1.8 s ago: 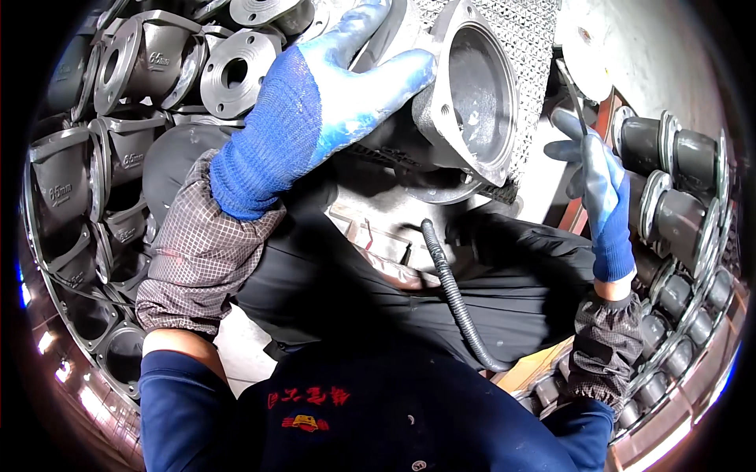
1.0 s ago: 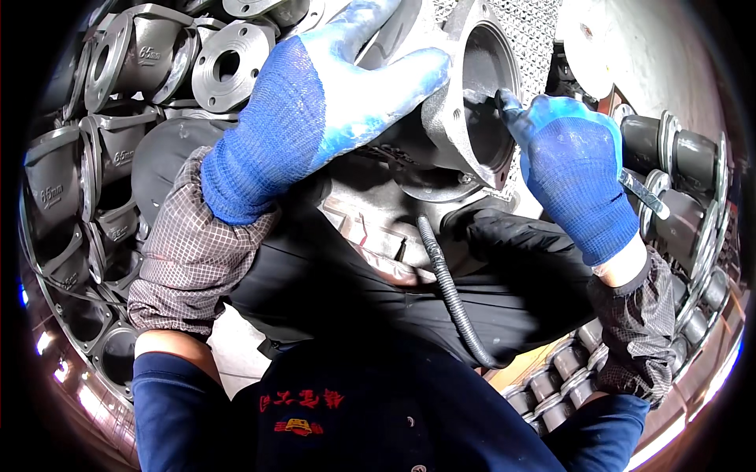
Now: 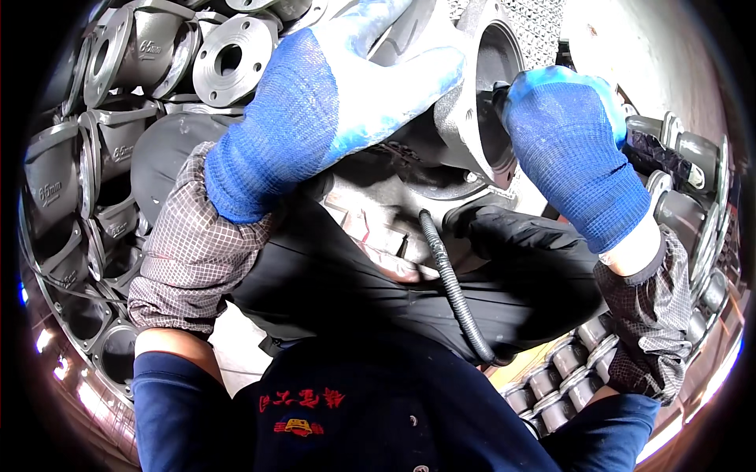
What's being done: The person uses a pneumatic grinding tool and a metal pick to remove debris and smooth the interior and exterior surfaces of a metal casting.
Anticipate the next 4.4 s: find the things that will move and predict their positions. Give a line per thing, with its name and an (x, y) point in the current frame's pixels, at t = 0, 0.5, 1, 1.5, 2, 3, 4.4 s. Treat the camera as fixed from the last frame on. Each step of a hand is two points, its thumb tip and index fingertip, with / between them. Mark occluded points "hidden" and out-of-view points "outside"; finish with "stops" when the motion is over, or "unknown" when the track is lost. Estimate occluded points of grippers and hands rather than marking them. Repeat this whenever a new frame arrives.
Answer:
grey flanged metal valve casting: (446, 104) (442, 104) (438, 107) (413, 90) (349, 83) (405, 76) (423, 30)
flat metal pick: (591, 130) (583, 118) (546, 194) (468, 201) (446, 152) (497, 114) (480, 107)
left hand: (464, 56)/outside (438, 84)/outside (400, 110)/(372, 20) (341, 72)/(355, 15) (249, 61)/(281, 55) (316, 24)/outside outside
right hand: (517, 120)/(522, 109) (580, 110)/(549, 85) (564, 141)/(540, 125) (483, 130)/(470, 116) (447, 116)/(435, 95) (506, 69)/(488, 62) (503, 68)/(478, 58)

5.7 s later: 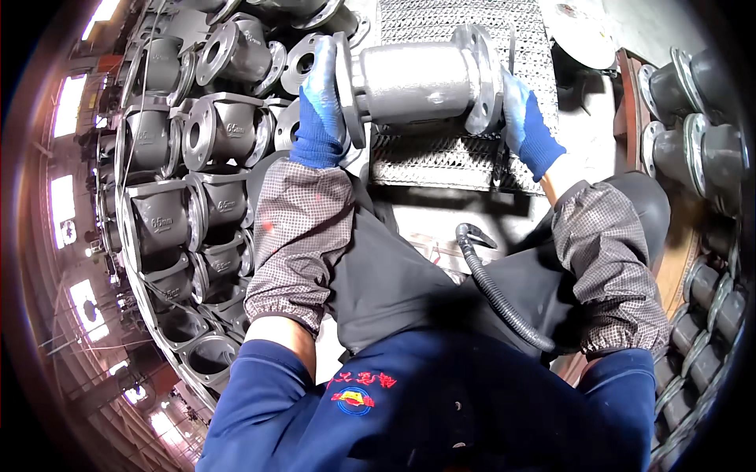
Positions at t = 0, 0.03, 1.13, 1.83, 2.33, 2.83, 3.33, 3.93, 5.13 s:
grey flanged metal valve casting: (416, 83) (412, 82) (447, 111) (460, 85) stops
flat metal pick: (507, 112) (504, 111) (534, 123) (570, 99) (498, 164) (487, 194) (497, 216) (467, 204) (460, 171)
pneumatic grinder with ribbed hose: (467, 235) (467, 235) (467, 235) (467, 235) (500, 252) (478, 241) (436, 218) (452, 202) (438, 190)
left hand: (331, 51)/(352, 40) (320, 47)/(352, 43) (362, 50)/(376, 38) (398, 68)/(378, 79) (499, 267)/(494, 258) (523, 283)/(527, 262) (403, 146)/(443, 155) (446, 122)/(485, 153) (444, 128)/(451, 148)
right hand: (504, 66)/(483, 73) (501, 66)/(482, 73) (532, 65)/(506, 66) (563, 62)/(542, 68) (490, 165)/(486, 173) (480, 226)/(465, 219) (462, 239)/(449, 201) (470, 166)/(440, 204) (446, 165)/(429, 164)

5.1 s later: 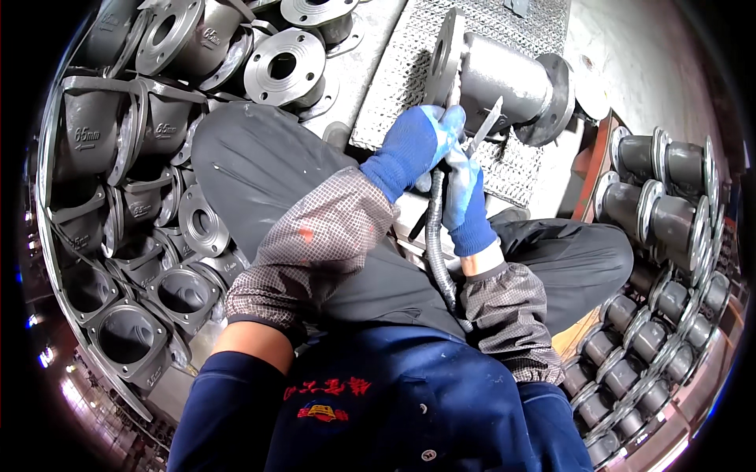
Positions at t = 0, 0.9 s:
flat metal pick: (463, 159) (498, 173)
pneumatic grinder with ribbed hose: (441, 171) (505, 179)
left hand: (461, 113)/(452, 133) (465, 118)/(492, 149)
right hand: (452, 149)/(432, 143) (476, 152)/(443, 166)

